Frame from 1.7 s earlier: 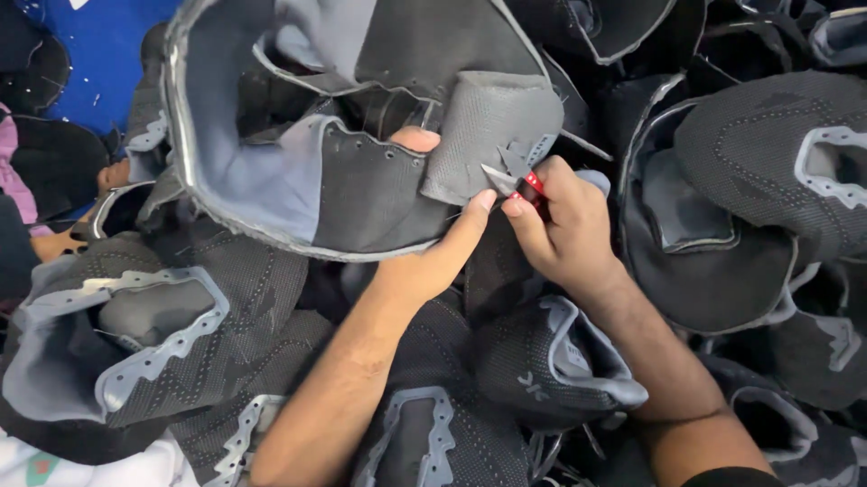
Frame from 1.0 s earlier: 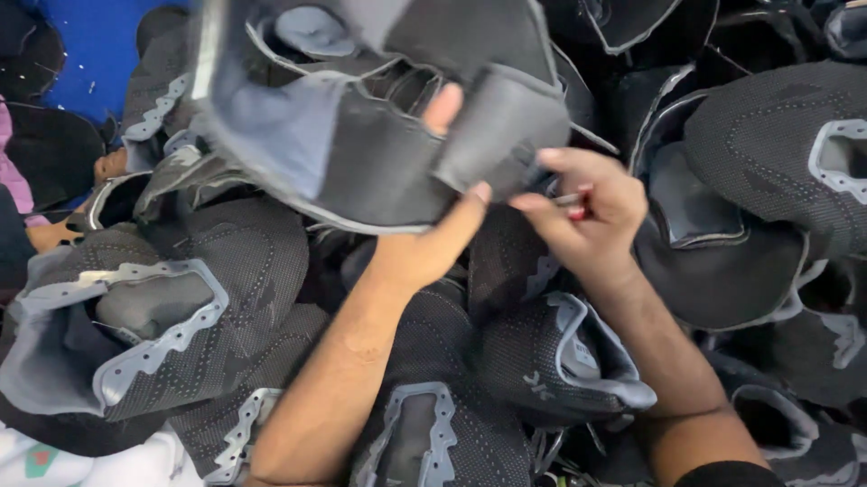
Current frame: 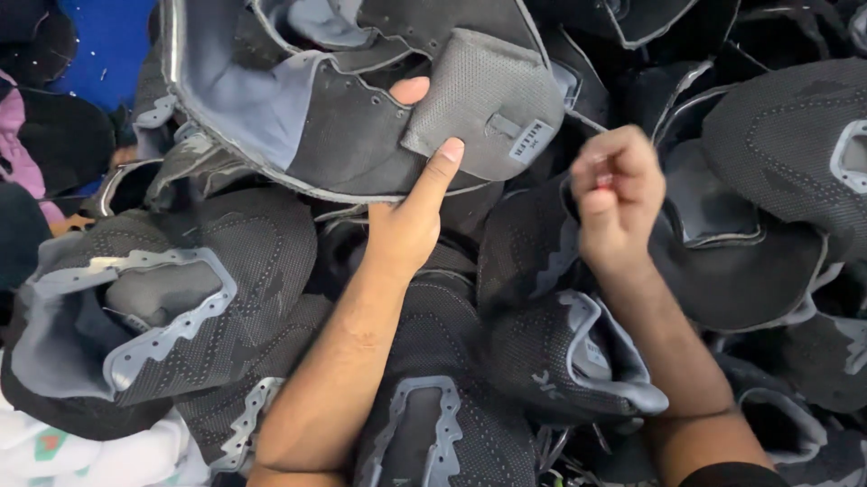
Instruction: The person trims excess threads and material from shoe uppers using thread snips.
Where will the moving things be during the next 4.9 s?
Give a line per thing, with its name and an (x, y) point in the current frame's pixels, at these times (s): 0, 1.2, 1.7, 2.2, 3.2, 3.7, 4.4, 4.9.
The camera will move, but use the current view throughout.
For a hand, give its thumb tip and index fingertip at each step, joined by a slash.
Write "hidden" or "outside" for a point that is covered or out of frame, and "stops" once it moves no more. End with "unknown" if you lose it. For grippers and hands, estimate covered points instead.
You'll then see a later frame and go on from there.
black and grey knit shoe upper: (359, 88) (426, 94) (389, 85) (393, 85) (400, 70) (490, 106) (515, 127) (478, 146)
red-handled thread snips: (604, 179) (574, 172) (579, 169) (531, 174) (668, 144) (641, 149) (601, 171) (565, 188)
left hand: (454, 147)/(425, 97) (507, 182)/(500, 127) (456, 157)/(424, 84) (470, 168)/(442, 107) (425, 166)/(412, 85) (456, 182)/(474, 146) (472, 220)/(488, 180) (495, 199)/(476, 149)
right hand: (612, 190)/(601, 165) (543, 179)/(557, 172) (576, 182)/(575, 178) (509, 194)/(560, 192) (645, 145)/(618, 140) (584, 157)/(597, 118) (552, 170)/(563, 170) (535, 186)/(528, 196)

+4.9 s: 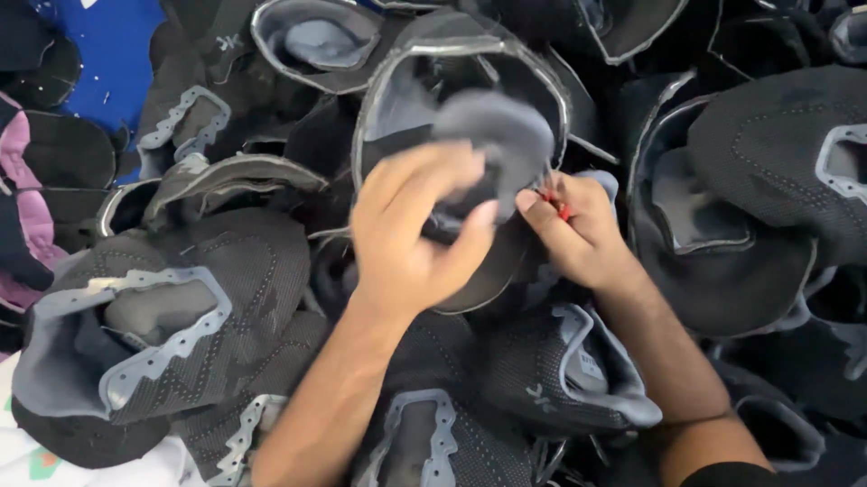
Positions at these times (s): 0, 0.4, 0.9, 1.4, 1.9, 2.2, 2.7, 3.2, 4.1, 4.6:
red-handled thread snips: (553, 200) (545, 209) (522, 180) (539, 166) (524, 179) (527, 167) (526, 172) (526, 172) (513, 176) (538, 205)
left hand: (482, 213)/(462, 166) (454, 165)/(443, 146) (462, 169)/(462, 159) (442, 155)/(451, 135) (446, 161)/(453, 128) (487, 181)/(474, 143) (477, 173)/(465, 159) (464, 168)/(455, 162) (466, 177)/(466, 174) (461, 182)/(473, 127)
right hand: (524, 199)/(518, 209) (512, 200)/(517, 213) (505, 195)/(534, 180) (527, 172)/(555, 177) (508, 195)/(537, 184) (514, 188)/(543, 185) (510, 191)/(540, 183) (515, 181)/(539, 180) (498, 188)/(539, 200) (501, 199)/(553, 209)

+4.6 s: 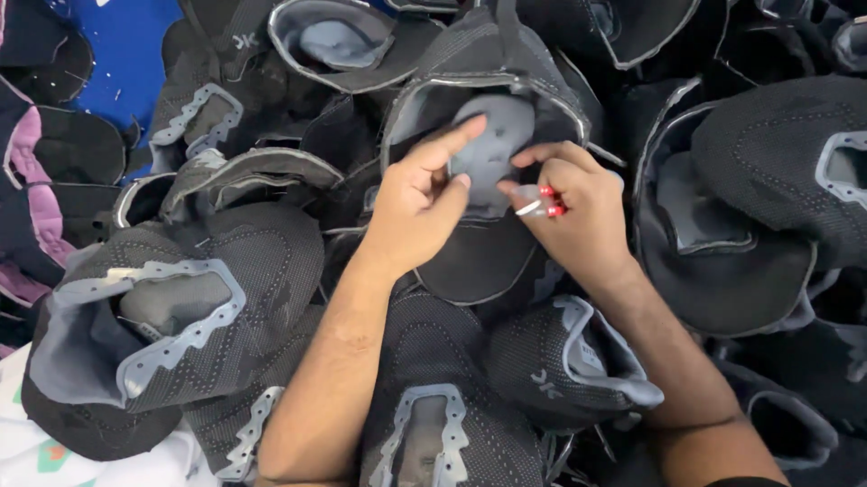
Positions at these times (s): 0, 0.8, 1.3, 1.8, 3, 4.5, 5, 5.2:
black and grey knit shoe upper: (485, 156) (475, 161) (483, 156) (509, 149) (505, 117) (460, 112) (451, 110) (458, 107)
red-handled thread snips: (542, 202) (520, 177) (576, 192) (629, 188) (608, 224) (521, 170) (528, 165) (521, 174)
left hand: (465, 178)/(479, 123) (447, 142)/(466, 148) (461, 161)/(474, 175) (507, 193)/(432, 108) (465, 185)/(450, 117) (438, 154)/(432, 121) (437, 155)/(438, 129) (440, 158)/(436, 132)
right hand: (505, 195)/(556, 205) (501, 191)/(539, 185) (519, 181)/(578, 194) (558, 161)/(592, 199) (560, 178)/(599, 203) (507, 189)/(537, 175) (513, 182)/(541, 171) (506, 192)/(535, 176)

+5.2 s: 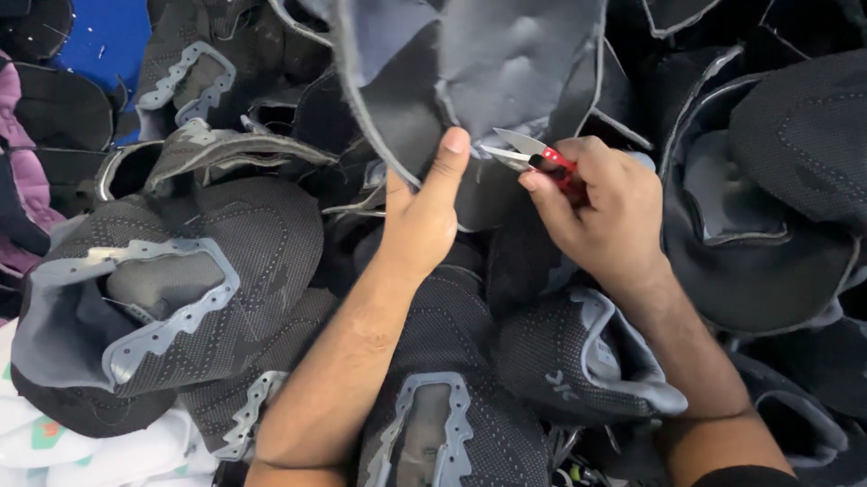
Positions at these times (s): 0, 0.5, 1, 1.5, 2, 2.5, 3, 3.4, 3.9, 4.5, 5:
black and grey knit shoe upper: (474, 81) (504, 93) (496, 89) (498, 87) (528, 100) (615, 72) (602, 68) (529, 97) (524, 94) (523, 93) (480, 124)
red-handled thread snips: (540, 158) (543, 163) (566, 162) (614, 154) (668, 146) (729, 136) (723, 144) (680, 138) (675, 138) (669, 141) (634, 162)
left hand: (452, 139)/(449, 109) (469, 159)/(484, 119) (462, 152)/(472, 112) (473, 157)/(474, 110) (437, 137)/(445, 93) (354, 106)/(373, 86) (325, 121)/(401, 122) (446, 155)/(443, 105) (452, 138)/(466, 118) (438, 137)/(463, 105) (392, 177)/(521, 108)
right hand: (523, 178)/(557, 161) (526, 186)/(567, 178) (550, 176)/(557, 186) (618, 183)/(614, 120) (676, 162)/(620, 123) (676, 118)/(632, 86) (662, 128)/(623, 97) (614, 134)/(589, 106) (605, 133)/(579, 109) (603, 135)/(582, 102) (565, 163)/(550, 129)

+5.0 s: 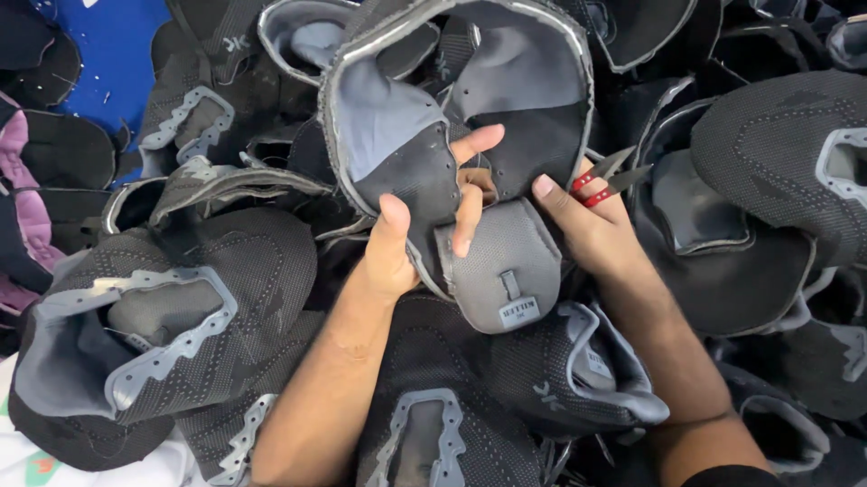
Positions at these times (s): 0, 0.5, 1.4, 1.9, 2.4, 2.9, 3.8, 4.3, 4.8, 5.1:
black and grey knit shoe upper: (461, 149) (498, 140) (618, 94) (592, 87) (577, 92) (623, 76) (418, 125) (410, 122) (408, 113) (399, 107)
red-handled thread snips: (606, 180) (624, 169) (684, 163) (677, 160) (662, 168) (632, 173) (579, 181) (583, 185) (543, 193) (518, 198)
left hand: (378, 197)/(497, 133) (396, 213)/(505, 138) (386, 129)/(405, 152) (356, 138)/(391, 162) (384, 151)/(389, 142) (432, 191)/(443, 172) (451, 174)/(452, 157) (490, 207)/(410, 111) (444, 171)/(439, 171) (464, 183)/(448, 182)
right hand: (542, 182)/(528, 151) (560, 175)/(560, 132) (642, 141)/(602, 129) (629, 139)/(609, 150) (616, 159)/(598, 170) (595, 185)/(588, 180) (519, 192)/(541, 107) (527, 190)/(545, 107) (565, 183)/(571, 124) (504, 212)/(528, 184)

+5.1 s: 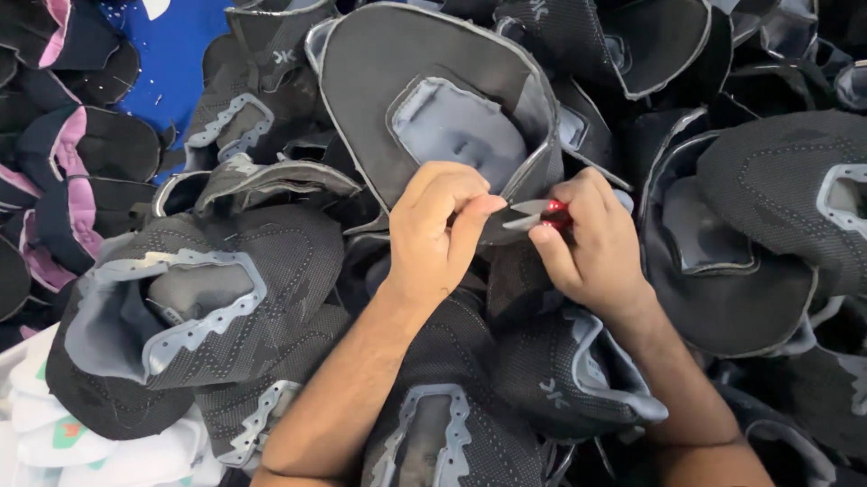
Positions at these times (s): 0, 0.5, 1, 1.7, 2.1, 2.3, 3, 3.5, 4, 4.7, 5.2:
black and grey knit shoe upper: (440, 122) (445, 120) (453, 127) (535, 248) (457, 188) (491, 180) (456, 83) (363, 96) (406, 133) (544, 125) (556, 179)
red-handled thread snips: (545, 214) (605, 176) (579, 184) (652, 146) (651, 152) (659, 149) (642, 164) (631, 165) (612, 183) (619, 205) hidden
left hand: (497, 194)/(481, 193) (497, 214)/(489, 215) (374, 164)/(334, 127) (440, 199)/(483, 190) (314, 128)/(325, 81) (495, 213)/(467, 131) (455, 201)/(444, 157) (375, 145)/(363, 120) (335, 167)/(399, 133) (550, 290)/(559, 219) (477, 255)/(479, 205)
right hand: (531, 225)/(555, 201) (589, 186)/(590, 191) (540, 215)/(541, 183) (677, 148)/(610, 154) (668, 153)/(613, 166) (658, 148)/(613, 165) (610, 171)/(591, 175) (597, 175)/(580, 176) (579, 194)/(562, 178) (556, 215)/(564, 164) (686, 288)/(584, 193)

